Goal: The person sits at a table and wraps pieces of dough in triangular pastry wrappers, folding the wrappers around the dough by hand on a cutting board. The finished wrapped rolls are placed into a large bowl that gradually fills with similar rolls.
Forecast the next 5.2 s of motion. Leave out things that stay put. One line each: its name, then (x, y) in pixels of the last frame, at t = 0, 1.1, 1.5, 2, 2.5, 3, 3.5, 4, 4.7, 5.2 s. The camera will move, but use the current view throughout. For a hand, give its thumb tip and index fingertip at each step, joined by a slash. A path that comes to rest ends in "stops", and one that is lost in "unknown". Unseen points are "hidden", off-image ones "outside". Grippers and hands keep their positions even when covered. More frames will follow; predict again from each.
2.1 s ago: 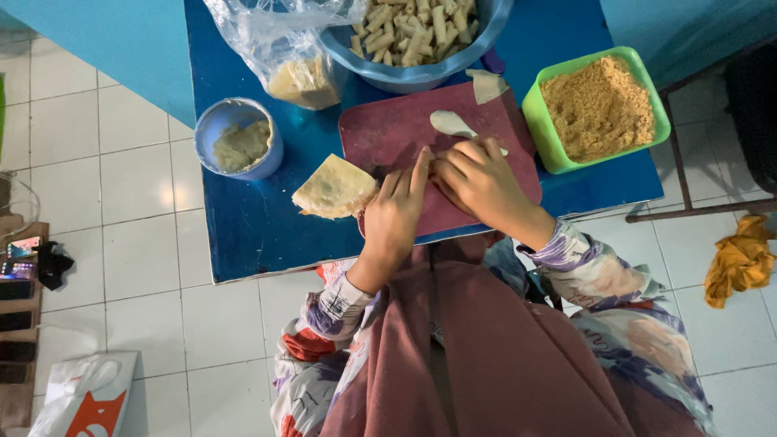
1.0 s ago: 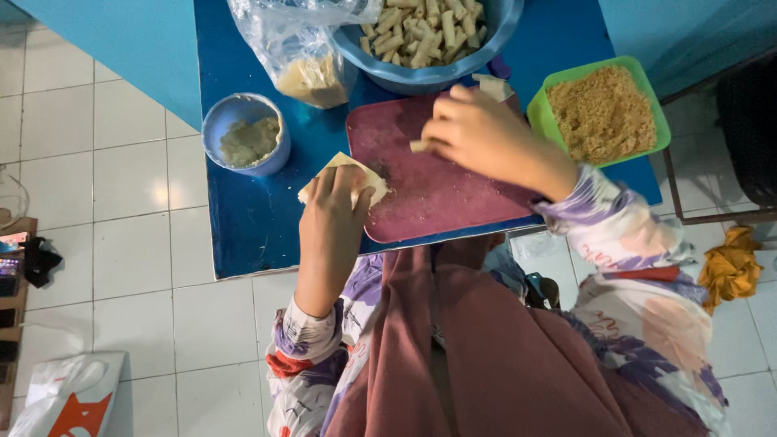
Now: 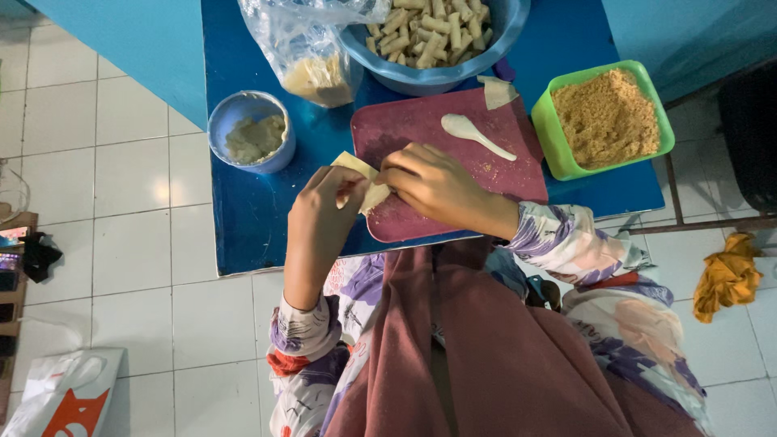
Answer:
white plastic spoon: (474, 134) (474, 134) (474, 134) (474, 134) (471, 133) (464, 145) (459, 166) (466, 152) (454, 144) (476, 112)
triangular pastry wrapper: (357, 178) (359, 181) (352, 180) (277, 149) (414, 171) (442, 179) stops
left hand: (363, 184)/(358, 179) (357, 182)/(349, 168) (345, 174)/(333, 162) (240, 142)/(229, 135) (446, 175)/(445, 169) (451, 206)/(453, 187) (446, 212)/(452, 188) (441, 218)/(453, 190) stops
right hand: (395, 191)/(380, 180) (379, 191)/(380, 182) (382, 190)/(373, 178) (382, 196)/(370, 186) (474, 145)/(473, 125) (482, 158)/(468, 144) (470, 173)/(459, 163) (485, 157)/(467, 150) (470, 158)/(445, 144) (477, 135)/(482, 121)

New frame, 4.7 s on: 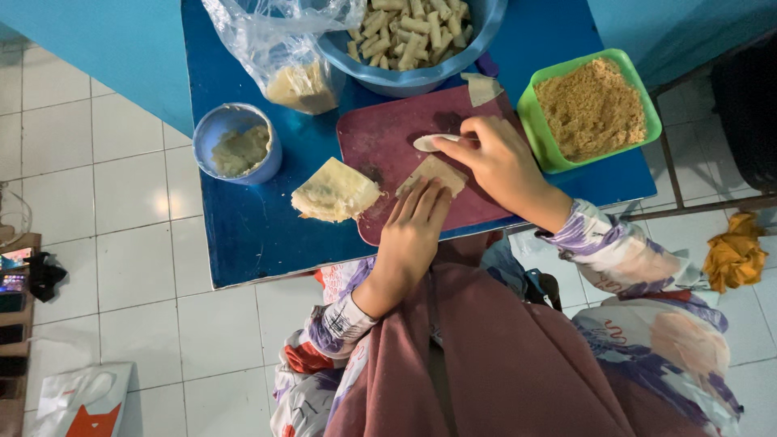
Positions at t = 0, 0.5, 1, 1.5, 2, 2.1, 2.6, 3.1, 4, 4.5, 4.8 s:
white plastic spoon: (444, 142) (465, 109) (448, 139) stops
left hand: (433, 218)/(446, 190) (436, 218)/(446, 190) (435, 214)/(446, 189) (405, 207)/(402, 188) (406, 193)/(398, 185) (408, 193)/(400, 177) (430, 202)/(403, 171) (418, 188)/(406, 170) (432, 194)/(421, 191) (433, 205)/(424, 194) (418, 207)/(425, 192)
right hand: (462, 155)/(436, 142) (468, 132)/(472, 117) (487, 154)/(489, 148) (551, 120)/(554, 118) (543, 103)/(550, 107) (501, 123)/(505, 123) (437, 199)/(427, 185) (440, 185)/(443, 177) (455, 183)/(455, 170) (448, 198)/(440, 186) (442, 212)/(440, 191)

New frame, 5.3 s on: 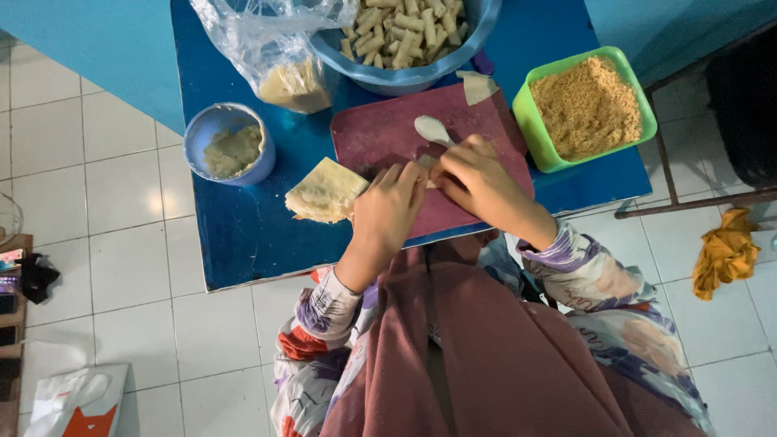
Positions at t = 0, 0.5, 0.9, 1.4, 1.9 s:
triangular pastry wrapper: (429, 172) (429, 170) (428, 168) (426, 161) (418, 153)
left hand: (422, 179)/(416, 177) (416, 194)/(421, 181) (414, 180)/(419, 167) (414, 184)/(419, 170) (405, 170)/(404, 138)
right hand: (441, 185)/(440, 176) (438, 190)/(433, 173) (436, 181)/(431, 164) (439, 174)/(432, 158) (438, 165)/(426, 144)

